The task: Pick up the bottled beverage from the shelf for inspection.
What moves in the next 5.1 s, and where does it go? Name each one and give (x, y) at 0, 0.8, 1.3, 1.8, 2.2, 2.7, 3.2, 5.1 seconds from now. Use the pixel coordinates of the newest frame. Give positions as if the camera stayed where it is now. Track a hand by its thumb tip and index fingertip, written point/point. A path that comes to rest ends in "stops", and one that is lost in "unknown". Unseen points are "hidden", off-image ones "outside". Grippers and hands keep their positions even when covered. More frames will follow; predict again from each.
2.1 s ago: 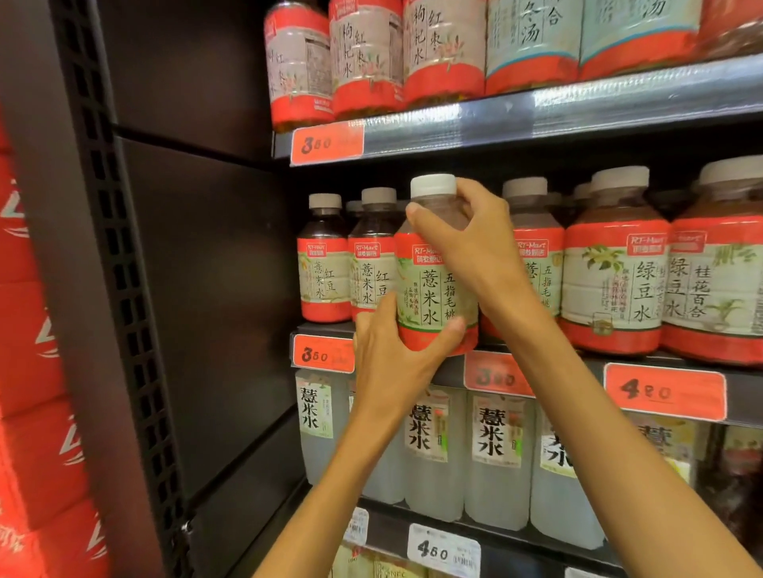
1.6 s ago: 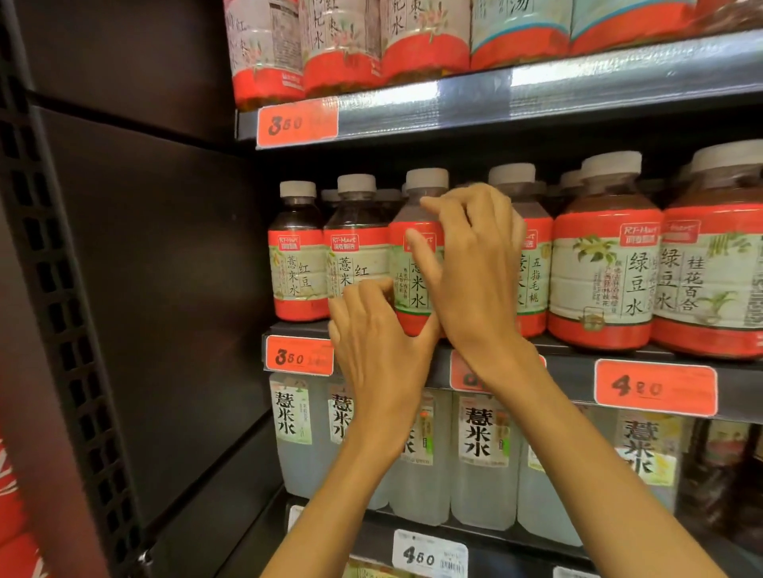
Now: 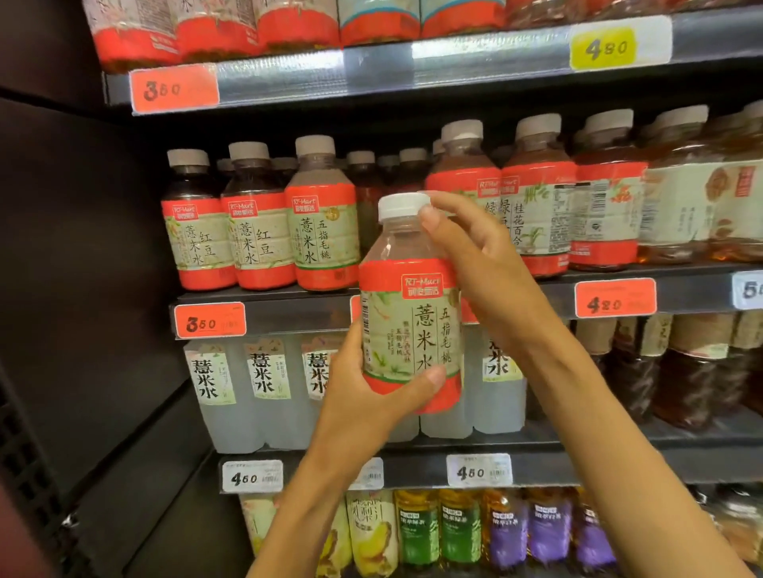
barley water bottle with red and green label: (410, 306) (491, 351) (490, 367) (488, 383) (504, 368) (489, 376) (505, 386) (500, 390)
left hand: (448, 384)/(416, 317) (504, 371)/(524, 349) unknown
right hand: (416, 209)/(405, 202) (485, 236)/(446, 253) unknown

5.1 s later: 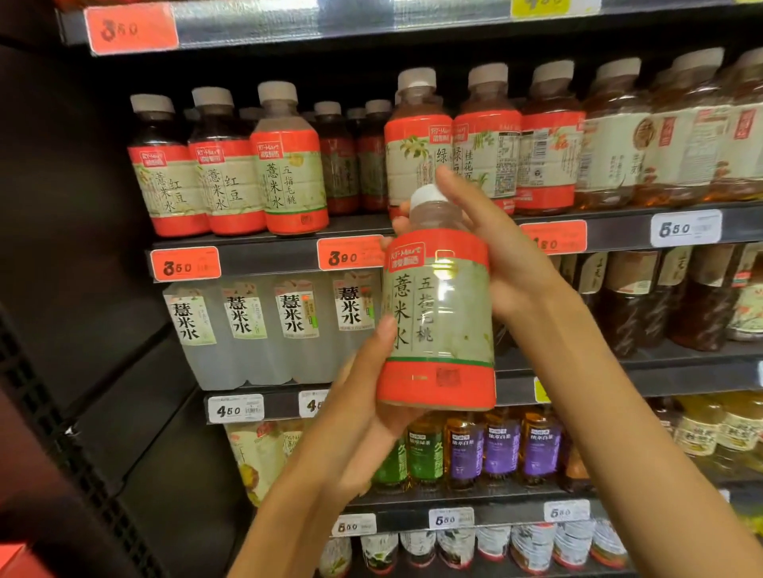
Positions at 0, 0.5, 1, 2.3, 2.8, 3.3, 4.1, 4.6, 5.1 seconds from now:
barley water bottle with red and green label: (436, 304) (420, 316) (427, 310) (421, 280) (347, 186) (346, 155) (348, 156) (355, 158) (355, 158)
left hand: (409, 319)/(437, 309) (345, 297)/(457, 323) (380, 286)/(475, 311) (451, 345)/(392, 258) (377, 219)/(355, 194) (360, 189)/(302, 147) (358, 198)/(315, 158) (378, 183)/(313, 142) (378, 204)/(322, 156)
right hand: (430, 174)/(403, 211) (404, 231)/(406, 243) (402, 225)/(403, 236) (389, 289)/(395, 215) (324, 183)/(345, 94) (325, 151)/(354, 77) (335, 150)/(363, 105) (401, 114)/(455, 82) (391, 144)/(440, 103)

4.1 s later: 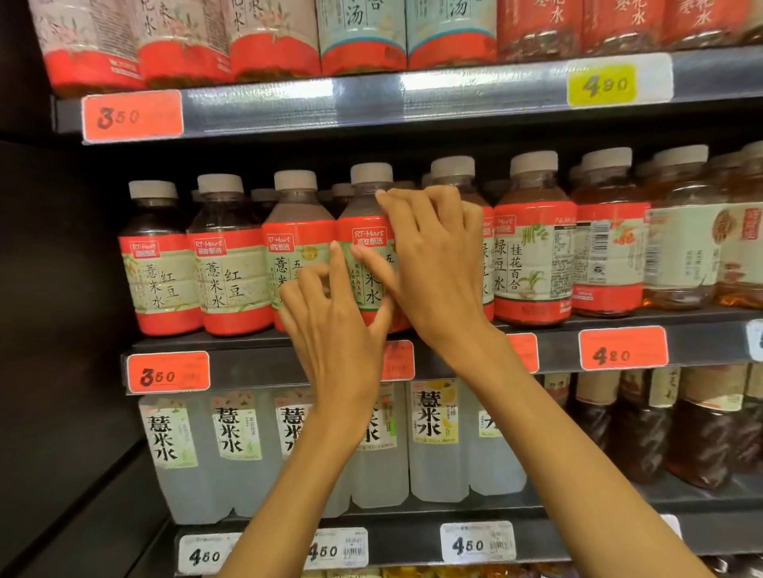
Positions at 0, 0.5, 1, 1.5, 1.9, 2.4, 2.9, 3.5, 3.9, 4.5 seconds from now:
mung bean water bottle with red and white label: (463, 232) (463, 232) (459, 248) (476, 305) (505, 392) (511, 412) (555, 465) (572, 481) (607, 517) outside
left hand: (381, 294)/(331, 248) (406, 280)/(331, 231) (404, 300)/(340, 246) (526, 405)/(438, 306) (557, 536)/(488, 405) (575, 568)/(487, 422) outside/(541, 480) outside/(593, 499) outside/(550, 510) (606, 575)/(677, 484)
right hand: (356, 243)/(390, 193) (436, 204)/(496, 169) (425, 238)/(478, 191) (432, 307)/(479, 217) (498, 296)/(456, 277) (482, 303)/(463, 311) (520, 303)/(466, 318) (543, 297)/(500, 331) (553, 327)/(528, 349) (513, 368)/(508, 404)

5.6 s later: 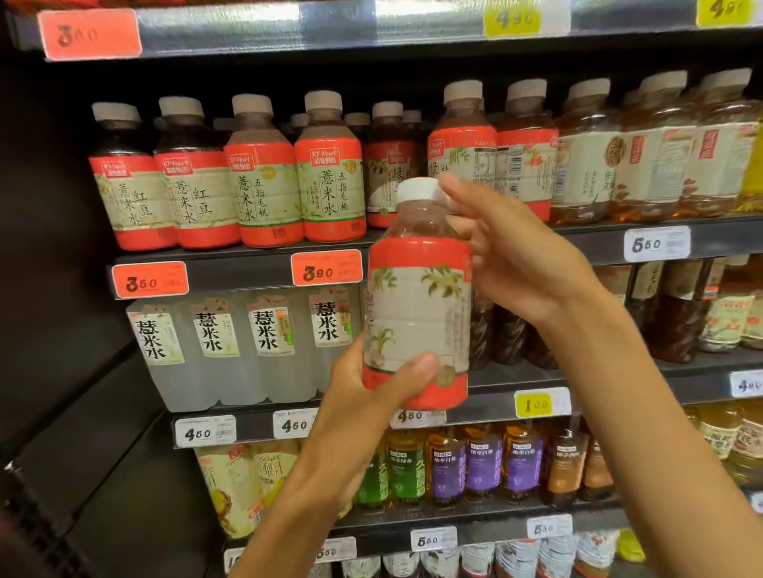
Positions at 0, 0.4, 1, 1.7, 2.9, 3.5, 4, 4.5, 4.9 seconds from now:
mung bean water bottle with red and white label: (418, 298) (443, 300) (453, 298) (444, 323) (464, 308) (424, 327) (457, 314) (436, 317) (444, 334)
left hand: (452, 372)/(423, 316) (448, 367)/(428, 315) (477, 371)/(458, 332) (445, 332)/(495, 335) (475, 377)/(435, 316) (444, 344)/(376, 276) (486, 417)/(466, 350) (472, 404)/(434, 319) (452, 398)/(484, 358)
right hand: (429, 185)/(405, 210) (429, 194)/(399, 219) (446, 191)/(399, 230) (429, 220)/(408, 242) (440, 222)/(450, 210) (412, 347)/(429, 286) (477, 215)/(412, 219) (419, 239)/(401, 260) (431, 225)/(390, 249)

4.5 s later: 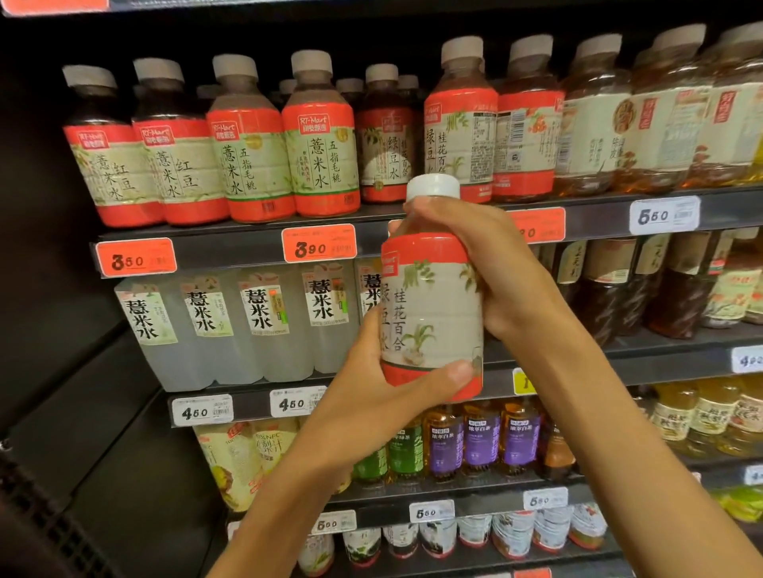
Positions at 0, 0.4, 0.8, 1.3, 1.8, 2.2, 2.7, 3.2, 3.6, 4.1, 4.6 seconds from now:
mung bean water bottle with red and white label: (432, 292) (440, 309) (436, 300) (440, 314) (441, 314) (442, 275) (429, 300) (413, 231) (397, 135) (394, 135) (389, 134)
left hand: (467, 381)/(429, 295) (445, 375)/(480, 334) (460, 388)/(445, 338) (421, 342)/(478, 330) (405, 316)/(497, 350) (434, 332)/(424, 282) (450, 364)/(400, 287) (438, 310)/(393, 234) (426, 199)/(384, 146) (432, 195)/(363, 160) (414, 198)/(349, 144)
right hand: (413, 210)/(395, 233) (426, 195)/(383, 222) (410, 187)/(401, 215) (413, 211)/(400, 229) (412, 227)/(410, 242) (429, 158)/(409, 165) (406, 316)/(407, 213) (399, 166)/(412, 119) (395, 49)/(398, 38) (401, 53)/(415, 39) (382, 118)/(410, 90)

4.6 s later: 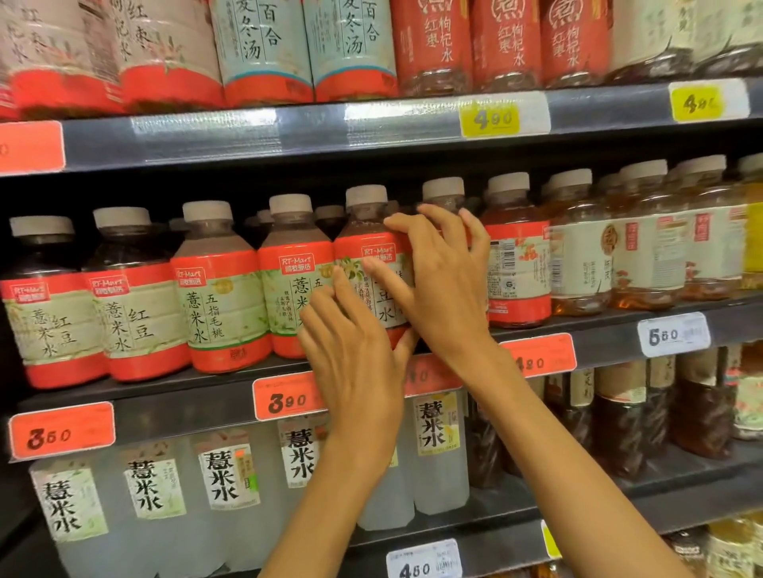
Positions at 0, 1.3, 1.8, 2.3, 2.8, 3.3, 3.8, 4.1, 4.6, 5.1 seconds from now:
mung bean water bottle with red and white label: (446, 232) (502, 272) (578, 376) (608, 415) (619, 445) (626, 479) (662, 480) (690, 437) (631, 433) (661, 451)
left hand: (405, 329)/(331, 278) (481, 361)/(426, 287) (662, 493)/(571, 397) (701, 531)/(567, 401) (663, 479)/(639, 442) (675, 490)/(666, 460) outside/(745, 496) (752, 538)/(645, 463) (658, 532)/(532, 411) (644, 505)/(542, 387)
right hand: (366, 255)/(393, 224) (472, 269)/(505, 212) (585, 291)/(525, 270) (561, 295)/(526, 308) (563, 297)/(508, 327) (547, 325)/(530, 353) (551, 324)/(550, 351) (621, 268)/(607, 304) (685, 417)/(612, 319) (697, 513)/(699, 385)

